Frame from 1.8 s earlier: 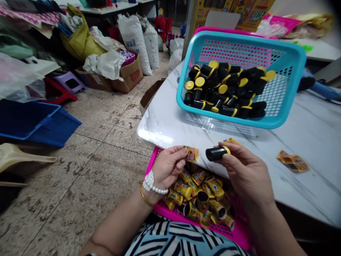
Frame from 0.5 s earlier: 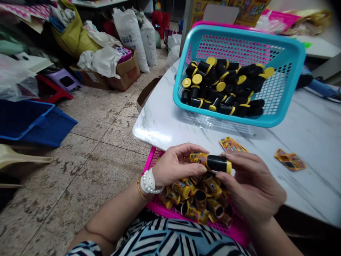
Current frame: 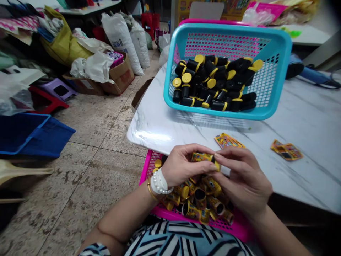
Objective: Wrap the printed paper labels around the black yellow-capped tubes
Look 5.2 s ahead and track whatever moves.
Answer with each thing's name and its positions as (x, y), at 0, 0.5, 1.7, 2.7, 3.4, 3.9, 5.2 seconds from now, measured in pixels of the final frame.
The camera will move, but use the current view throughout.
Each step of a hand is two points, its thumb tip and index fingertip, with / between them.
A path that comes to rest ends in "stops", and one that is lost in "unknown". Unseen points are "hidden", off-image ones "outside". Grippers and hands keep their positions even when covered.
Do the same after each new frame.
black tube with yellow cap: (210, 162) (208, 141) (201, 157) (209, 170) (175, 171) hidden hidden
yellow printed label sleeve: (204, 159) (206, 140) (199, 157) (208, 169) (174, 170) hidden hidden
yellow printed label sleeve: hidden hidden hidden hidden (225, 140) (203, 149) (192, 145)
left hand: (217, 167)/(214, 156) (219, 148)/(217, 137) (203, 161)/(202, 149) (209, 169)/(205, 167) (184, 171)/(180, 166) (205, 158)/(202, 154) (196, 150)/(193, 154)
right hand: (211, 170)/(219, 159) (217, 151)/(220, 140) (207, 164)/(210, 154) (215, 178)/(217, 169) (230, 145)/(229, 138) (216, 156)/(213, 148) (201, 150)/(199, 155)

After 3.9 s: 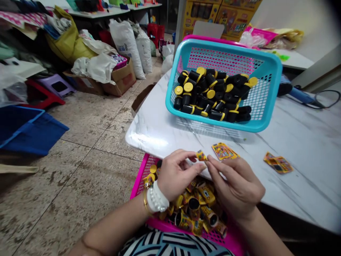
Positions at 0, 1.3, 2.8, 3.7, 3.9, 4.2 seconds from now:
black tube with yellow cap: hidden hidden (210, 142) (206, 153) (207, 158) (209, 158)
yellow printed label sleeve: (201, 156) (191, 151) (192, 143) (190, 151) (191, 153) (192, 154)
left hand: (203, 166)/(200, 161) (194, 156)/(192, 160) (190, 143)/(188, 143) (188, 146)/(187, 151) (189, 146)/(189, 155) (189, 149)/(190, 153)
right hand: (213, 164)/(211, 156) (199, 157)/(197, 162) (210, 146)/(210, 138) (208, 159)/(206, 150) (207, 163)/(208, 154) unknown

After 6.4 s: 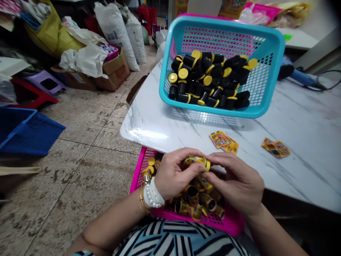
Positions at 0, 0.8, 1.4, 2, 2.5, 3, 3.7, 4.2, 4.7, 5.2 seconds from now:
black tube with yellow cap: (200, 164) (200, 169) (199, 172) (198, 169) (203, 161) (199, 166) (187, 178) hidden hidden hidden
yellow printed label sleeve: (197, 162) (197, 166) (198, 168) (197, 166) (201, 159) (197, 164) (185, 175) hidden hidden hidden
yellow printed label sleeve: hidden hidden hidden hidden hidden hidden hidden (212, 137) (210, 142) (196, 142)
left hand: (207, 166)/(205, 157) (204, 164)/(200, 168) (202, 162)/(199, 171) (200, 158)/(200, 170) (212, 161)/(207, 163) (207, 167)/(205, 163) (192, 167)/(191, 173) (197, 150)/(193, 149) (195, 141)/(191, 137) (191, 145)/(192, 142)
right hand: (206, 172)/(208, 161) (205, 177)/(204, 162) (205, 179)/(205, 171) (206, 178)/(206, 172) (206, 168)/(207, 166) (204, 169)/(201, 166) (209, 166)/(203, 155) (216, 144)/(212, 140) (212, 136)/(208, 154) (203, 144)/(202, 160)

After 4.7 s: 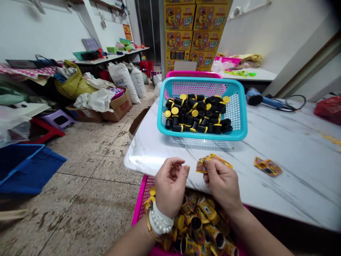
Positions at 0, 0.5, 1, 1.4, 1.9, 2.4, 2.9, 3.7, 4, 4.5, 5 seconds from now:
black tube with yellow cap: hidden hidden hidden hidden hidden (206, 122) (204, 123) (202, 127) (202, 128) (203, 127) (196, 130)
yellow printed label sleeve: (202, 166) (189, 168) (183, 165) (169, 167) (159, 155) (191, 124) (191, 123) (190, 124) (190, 127) (194, 127) (189, 130)
left hand: (189, 167)/(186, 164) (185, 171)/(186, 168) (178, 169)/(182, 169) (165, 164)/(168, 171) (157, 152)/(159, 156) (192, 118)/(189, 122) (191, 120)/(188, 125) (191, 120)/(189, 126) (191, 121)/(190, 128) (189, 120)/(190, 127) (199, 130)/(195, 130)
right hand: (203, 161)/(204, 178) (194, 169)/(197, 184) (187, 169)/(190, 181) (182, 147)/(182, 160) (175, 132)/(179, 129) (209, 120)/(207, 116) (204, 124)/(205, 121) (203, 125)/(203, 124) (201, 127)/(203, 126) (200, 130)/(204, 124) (200, 134)/(199, 121)

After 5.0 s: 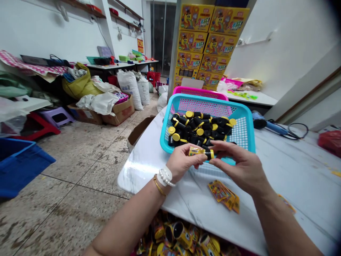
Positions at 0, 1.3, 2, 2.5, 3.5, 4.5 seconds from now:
black tube with yellow cap: (205, 154) (202, 152) (202, 165) (190, 180) hidden hidden
yellow printed label sleeve: (197, 152) (200, 151) (200, 165) (188, 178) hidden hidden
left hand: (209, 155)/(203, 152) (207, 151)/(201, 149) (199, 151)/(198, 165) (187, 168)/(187, 176) (167, 140)/(167, 137) (176, 144)/(172, 140)
right hand: (209, 159)/(209, 144) (207, 158)/(208, 149) (207, 170)/(206, 160) (192, 180)/(191, 178) unknown

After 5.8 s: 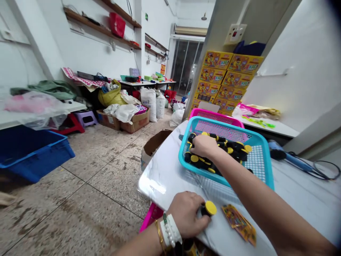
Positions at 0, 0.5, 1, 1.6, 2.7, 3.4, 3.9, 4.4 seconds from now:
black tube with yellow cap: (208, 209) (201, 193) (203, 194) (203, 194) (203, 185) (205, 188) stops
black tube with yellow cap: (192, 144) (215, 175) (216, 226) (213, 223) (224, 211) stops
yellow printed label sleeve: hidden hidden hidden hidden (238, 213) (218, 252) (214, 247) (213, 248)
left hand: (208, 221)/(204, 211) (199, 200)/(199, 186) (217, 232)/(222, 224) (219, 232)/(210, 212) (206, 192)/(204, 179) (215, 251)/outside (207, 250)/(209, 250) (206, 247)/(205, 245)
right hand: (192, 146)/(194, 145) (214, 178)/(215, 174) (221, 237)/(219, 234) (212, 216)/(214, 216) (240, 215)/(235, 206) outside/(221, 242) (218, 245)/outside (218, 248)/outside

